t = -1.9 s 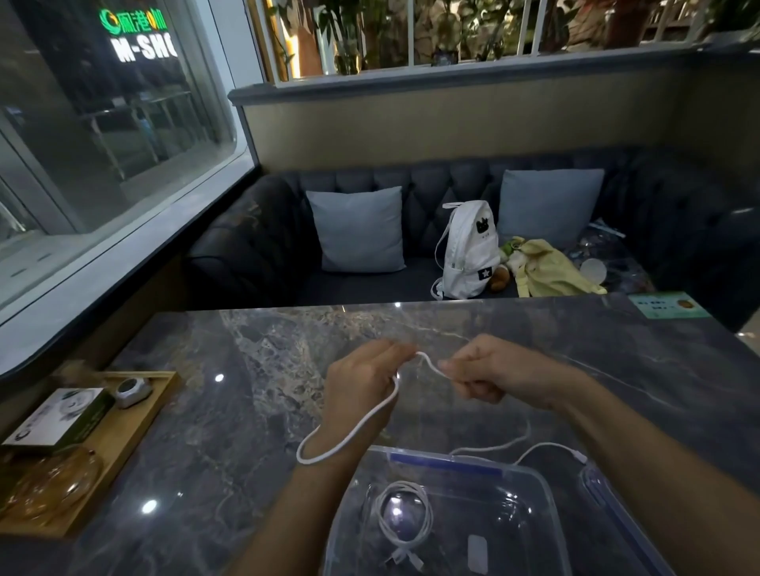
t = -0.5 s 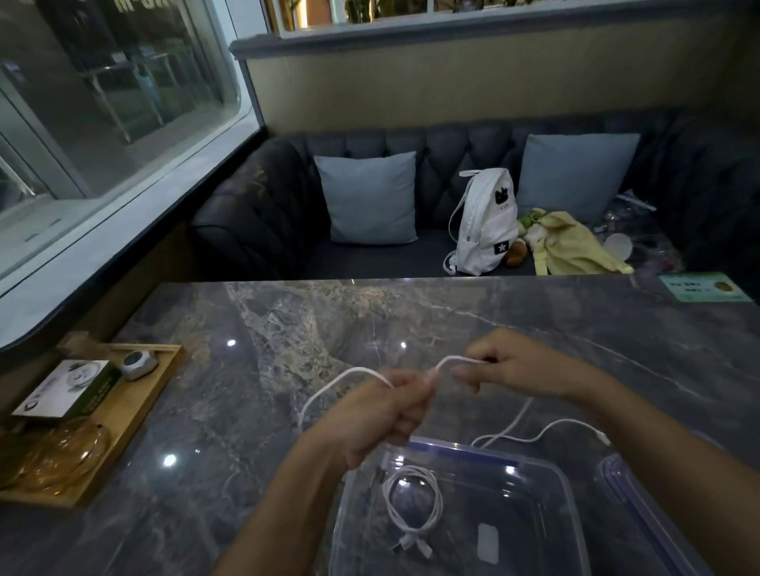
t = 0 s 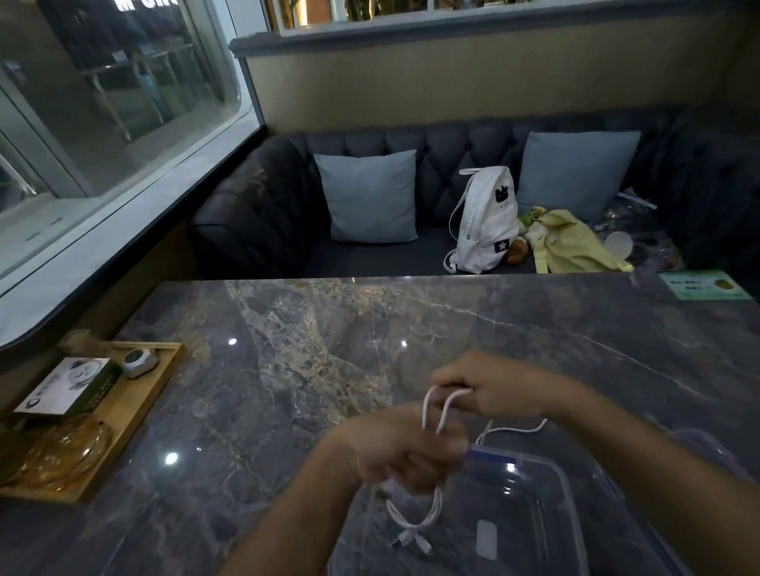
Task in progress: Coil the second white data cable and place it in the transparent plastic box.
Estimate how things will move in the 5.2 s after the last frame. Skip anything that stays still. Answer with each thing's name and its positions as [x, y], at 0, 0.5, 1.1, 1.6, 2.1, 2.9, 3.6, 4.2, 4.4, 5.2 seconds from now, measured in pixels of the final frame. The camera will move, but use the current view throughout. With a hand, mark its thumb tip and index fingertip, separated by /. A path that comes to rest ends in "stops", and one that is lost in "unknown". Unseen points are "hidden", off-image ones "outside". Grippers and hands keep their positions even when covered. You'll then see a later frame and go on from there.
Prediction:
white data cable: [437, 410] [428, 380] [403, 369] [410, 373] [407, 365] [377, 366] [410, 371] [401, 377] [393, 374] [384, 405]
left hand: [479, 454]/[445, 450] [421, 391]/[436, 409] [391, 366]/[399, 383] [395, 348]/[403, 372] [397, 326]/[376, 358] [342, 308]/[358, 332] [388, 330]/[407, 364] [389, 346]/[357, 386] [360, 327]/[342, 370] [378, 336]/[394, 371]
right hand: [428, 397]/[443, 419] [448, 383]/[448, 382] [454, 350]/[442, 294] [417, 350]/[419, 362] [445, 322]/[450, 333] [441, 394]/[444, 402] [448, 352]/[446, 353] [457, 310]/[450, 304] [477, 333]/[442, 312] [405, 418]/[387, 415]

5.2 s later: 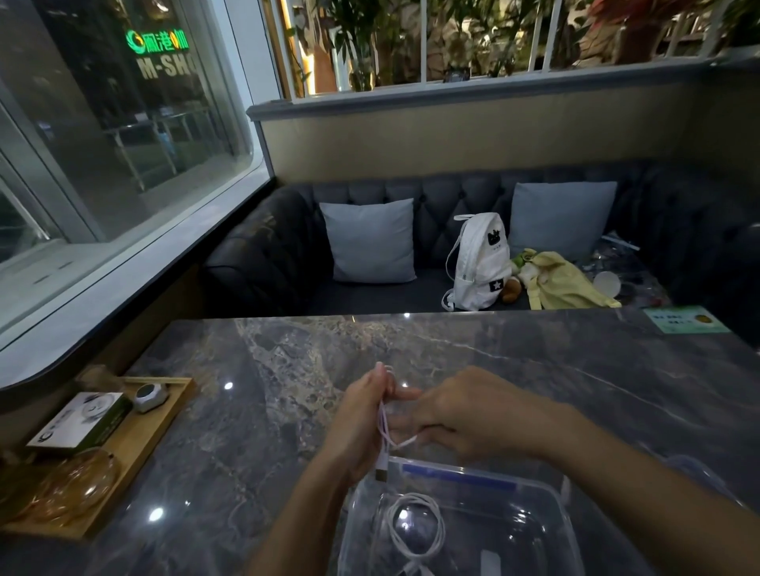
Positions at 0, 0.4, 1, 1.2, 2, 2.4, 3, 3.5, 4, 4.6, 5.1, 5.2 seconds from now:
white data cable: [389, 422] [418, 414] [415, 421] [417, 413] [442, 427] [438, 436] [389, 393] [402, 404] [393, 409] [412, 406] [369, 403] [374, 404]
left hand: [383, 360]/[398, 392] [408, 366]/[412, 412] [404, 375]/[380, 407] [409, 370]/[384, 408] [412, 367]/[428, 409] [433, 397]/[415, 417] [360, 351]/[341, 383] [376, 370]/[355, 401] [365, 374]/[342, 404] [384, 374]/[356, 406] [340, 366]/[312, 399] [344, 366]/[315, 400]
right hand: [409, 432]/[392, 430] [420, 375]/[423, 376] [421, 410]/[405, 397] [409, 411]/[398, 391] [429, 382]/[435, 407] [425, 396]/[434, 419] [458, 414]/[468, 428] [435, 358]/[428, 373] [440, 345]/[433, 354] [410, 418]/[406, 394] [450, 396]/[449, 399] [457, 381]/[457, 386]

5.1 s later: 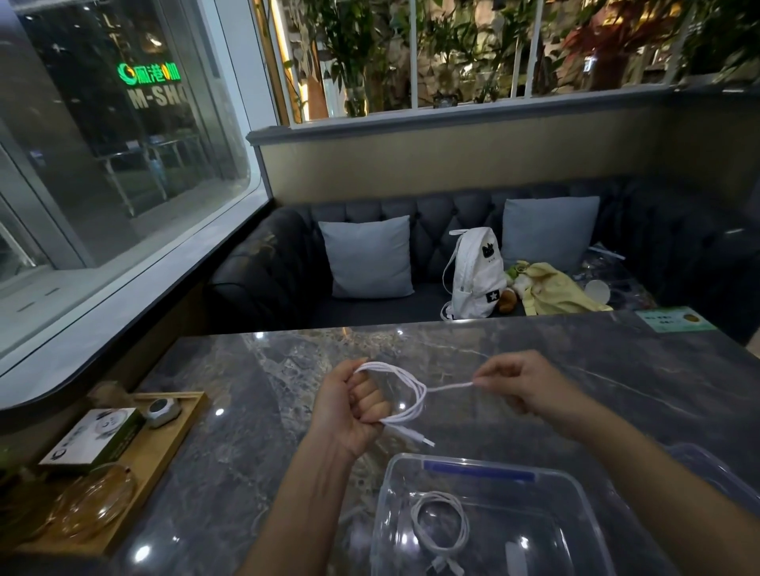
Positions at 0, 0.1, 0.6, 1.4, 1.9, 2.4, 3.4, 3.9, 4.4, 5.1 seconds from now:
white data cable: [398, 394] [402, 395] [426, 414] [422, 418] [421, 416] [415, 429] [416, 390] [415, 387] [414, 401] [413, 418]
left hand: [367, 362]/[346, 390] [371, 361]/[349, 391] [404, 372]/[376, 399] [388, 401]/[382, 431] [413, 424]/[403, 419] [409, 421]/[424, 405] [390, 398]/[404, 404] [390, 395]/[405, 395] [389, 387]/[397, 403] [395, 392]/[403, 406]
right hand: [472, 385]/[473, 387] [477, 371]/[479, 376] [433, 397]/[425, 407] [424, 396]/[441, 419] [420, 395]/[429, 416] [412, 405]/[423, 425] [447, 391]/[435, 388] [422, 379]/[430, 385] [418, 391]/[420, 390] [412, 428]/[415, 428]

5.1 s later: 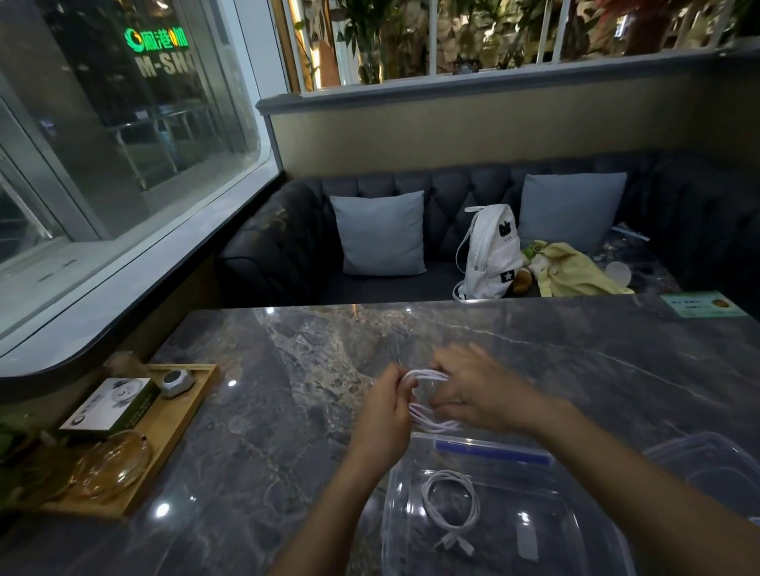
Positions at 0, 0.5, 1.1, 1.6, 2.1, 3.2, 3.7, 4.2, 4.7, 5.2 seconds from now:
white data cable: [427, 399] [425, 375] [443, 378] [410, 387] [426, 394] [433, 408] [417, 391] [417, 412] [415, 414] [414, 408]
left hand: [410, 372]/[418, 386] [394, 372]/[404, 391] [368, 376]/[374, 398] [411, 372]/[402, 410] [414, 392]/[423, 405] [404, 391]/[409, 394] [394, 366]/[396, 370] [392, 372]/[396, 382] [395, 380]/[420, 402] [390, 375]/[416, 403]
right hand: [426, 408]/[429, 409] [449, 344]/[445, 349] [455, 349]/[450, 354] [412, 370]/[411, 378] [432, 362]/[432, 363] [434, 380]/[434, 387] [433, 361]/[426, 354] [427, 408]/[422, 411] [419, 391]/[407, 389] [410, 380]/[403, 379]

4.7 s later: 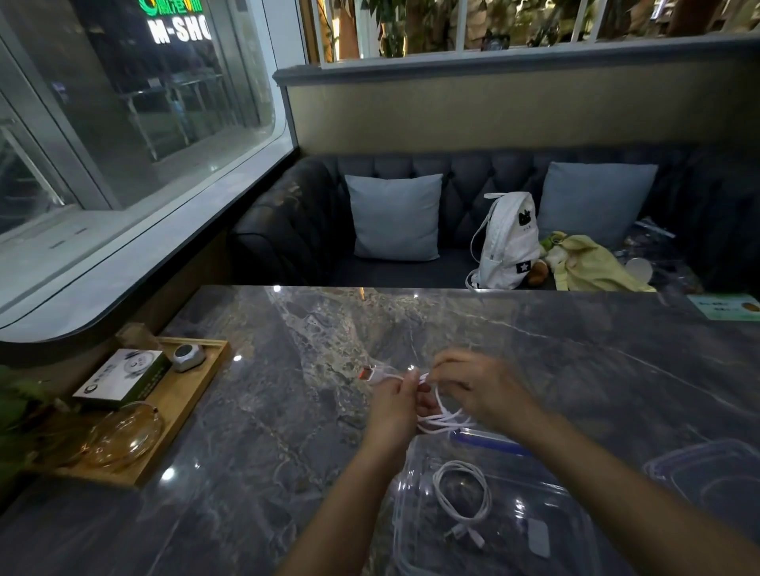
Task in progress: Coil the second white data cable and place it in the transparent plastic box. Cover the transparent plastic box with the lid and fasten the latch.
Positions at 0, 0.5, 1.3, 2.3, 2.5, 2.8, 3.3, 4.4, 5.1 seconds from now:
white data cable: [435, 405] [435, 399] [443, 414] [454, 416] [465, 413] [505, 401] [523, 458] [524, 502] [537, 488]
left hand: [415, 368]/[441, 393] [410, 364]/[436, 394] [429, 386]/[441, 387] [435, 399]/[443, 392] [458, 408]/[478, 410] [490, 413]/[494, 408] [508, 459]/[497, 478] [503, 490]/[478, 486] [685, 455]/[662, 458]
right hand: [439, 382]/[427, 379] [430, 370]/[424, 368] [425, 382]/[436, 371] [468, 449]/[445, 398] [473, 422]/[475, 406] [503, 417]/[495, 414] [537, 464]/[546, 470] [545, 495]/[545, 485] [757, 513]/outside

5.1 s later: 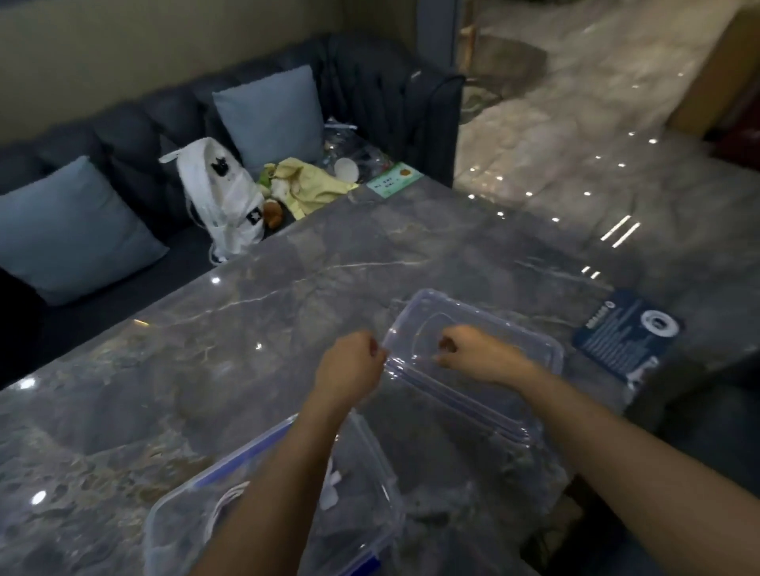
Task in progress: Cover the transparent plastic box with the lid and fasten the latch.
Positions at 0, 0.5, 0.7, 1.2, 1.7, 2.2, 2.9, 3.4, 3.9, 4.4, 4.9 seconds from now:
transparent plastic lid with blue label: [470, 366] [472, 361] [467, 360] [354, 320] [249, 455] [271, 502] [256, 459] [258, 463] [261, 465] stops
transparent plastic box with blue latches: [279, 505] [279, 505] [279, 505] [279, 505] [279, 505] [298, 523] [282, 479] stops
left hand: [384, 344]/[375, 355] [423, 348]/[386, 337] [413, 342]/[402, 351] [267, 326]/[268, 333] [146, 510]/[145, 506] [181, 557]/[179, 543] [189, 537]/[192, 527] [197, 550]/[193, 541] [198, 547]/[188, 535] [189, 489]/[167, 454] [244, 465]/[214, 425]
right hand: [433, 356]/[441, 359] [506, 377]/[547, 352] [512, 348]/[534, 329] [413, 294]/[422, 268] [316, 395]/[318, 372] [338, 433]/[343, 404] [323, 392]/[324, 383] [319, 401]/[318, 380] [321, 402]/[325, 384] [317, 382]/[320, 362] [292, 413]/[300, 360]

